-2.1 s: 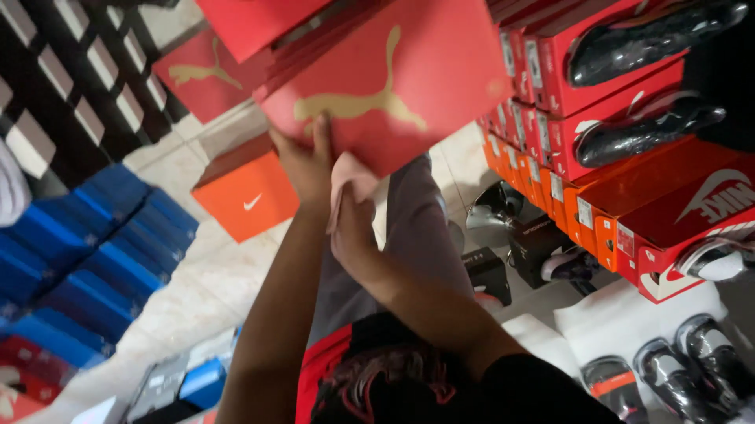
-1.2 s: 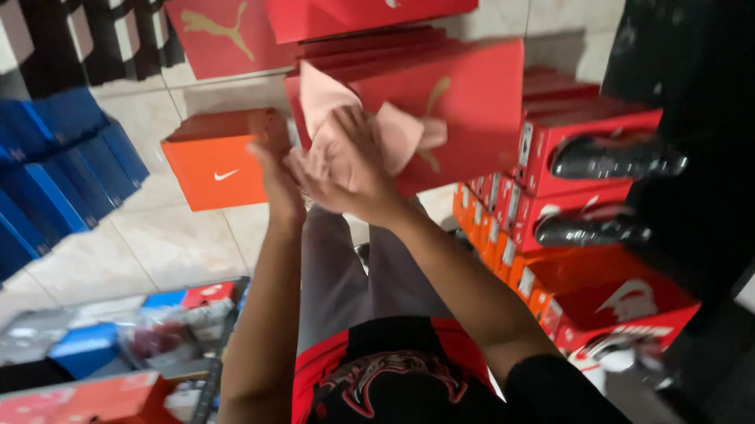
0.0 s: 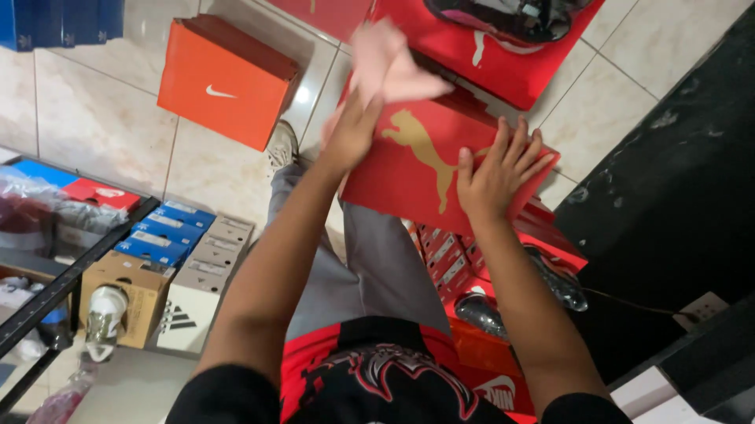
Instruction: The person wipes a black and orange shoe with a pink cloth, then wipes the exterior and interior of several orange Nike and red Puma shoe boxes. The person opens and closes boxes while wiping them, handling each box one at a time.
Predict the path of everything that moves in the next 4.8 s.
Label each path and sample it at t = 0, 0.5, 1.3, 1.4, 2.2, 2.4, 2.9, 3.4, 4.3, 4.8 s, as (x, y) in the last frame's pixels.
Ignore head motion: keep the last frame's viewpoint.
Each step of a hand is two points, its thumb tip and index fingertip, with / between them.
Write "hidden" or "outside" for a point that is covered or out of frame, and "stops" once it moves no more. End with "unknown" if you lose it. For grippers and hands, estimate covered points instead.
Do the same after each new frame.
red Puma shoe box with gold logo: (442, 159) (440, 153) (437, 139) (434, 151) (431, 141) (448, 146) (418, 148) (428, 149) (471, 186) (512, 116)
pink cloth: (387, 68) (358, 88) (381, 144) (426, 140) (539, 132) (433, 114) (490, 119) (517, 138) (572, 241) (537, 48)
left hand: (375, 106)/(374, 94) (379, 94)/(375, 87) (430, 195)/(448, 172) (457, 229)/(486, 208) (362, 115)/(359, 74) (359, 115)/(352, 70) (356, 111)/(351, 72) (355, 112)/(351, 75) (344, 157)/(369, 92) outside
right hand: (461, 147)/(504, 117) (461, 142)/(507, 112) (528, 169)/(552, 125) (523, 171)/(544, 132) (494, 155)/(521, 135) (401, 143)/(408, 116) (431, 148)/(460, 115) (460, 167)/(487, 138) (557, 188)/(541, 174) (477, 41)/(516, 19)

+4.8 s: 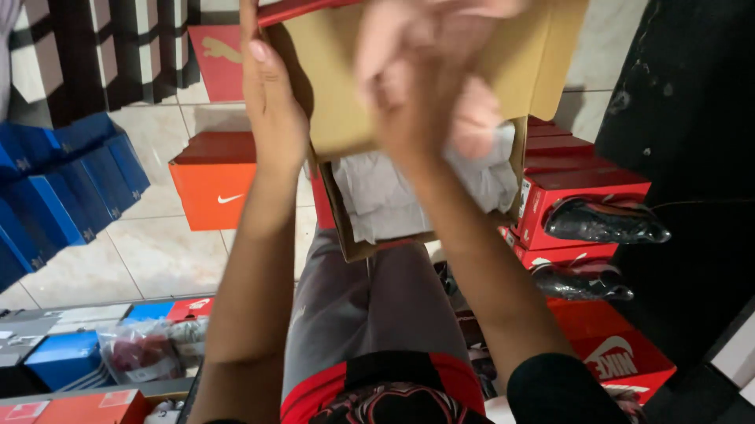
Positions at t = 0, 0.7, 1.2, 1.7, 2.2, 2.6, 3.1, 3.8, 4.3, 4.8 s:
red Puma shoe box with gold logo: (431, 135) (430, 93) (430, 83) (444, 112) (441, 99) (431, 98) (428, 90) (426, 86) (437, 104) (433, 100)
pink cloth: (431, 59) (372, 52) (372, 45) (378, 75) (420, 60) (522, 33) (513, 30) (480, 38) (513, 42) (516, 44)
left hand: (251, 46)/outside (257, 7)/outside (259, 18)/outside (280, 33)/outside (282, 35)/outside (273, 31)/outside (269, 30)/outside (271, 33)/outside (293, 38)/(297, 6) (279, 42)/(282, 5)
right hand: (375, 82)/(395, 49) (330, 87)/(331, 39) (316, 97)/(306, 56) (340, 92)/(353, 61) (361, 98)/(377, 54) (475, 46)/(505, 4) (467, 41)/(504, 8) (421, 68)/(447, 23) (456, 60)/(498, 7) (459, 73)/(496, 46)

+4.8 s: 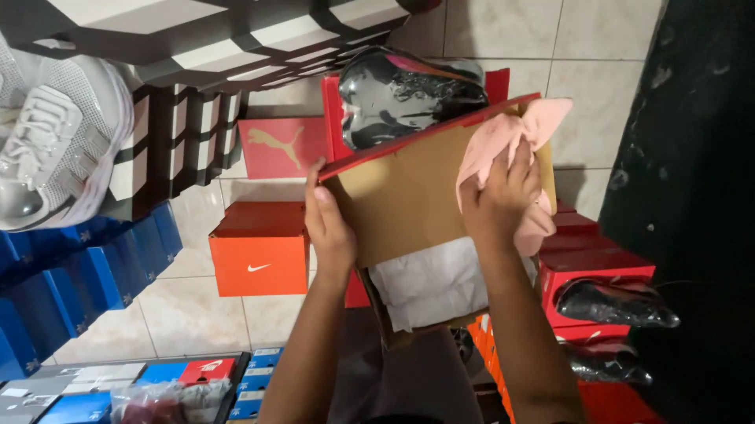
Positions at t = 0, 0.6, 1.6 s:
red Puma shoe box with gold logo: (436, 230) (432, 234) (423, 277)
pink cloth: (513, 159) (501, 159) (527, 271)
left hand: (315, 189)/(318, 158) (307, 193)/(315, 162) (353, 294)/(326, 266)
right hand: (465, 180)/(496, 159) (446, 178)/(481, 143) (556, 255)/(543, 239)

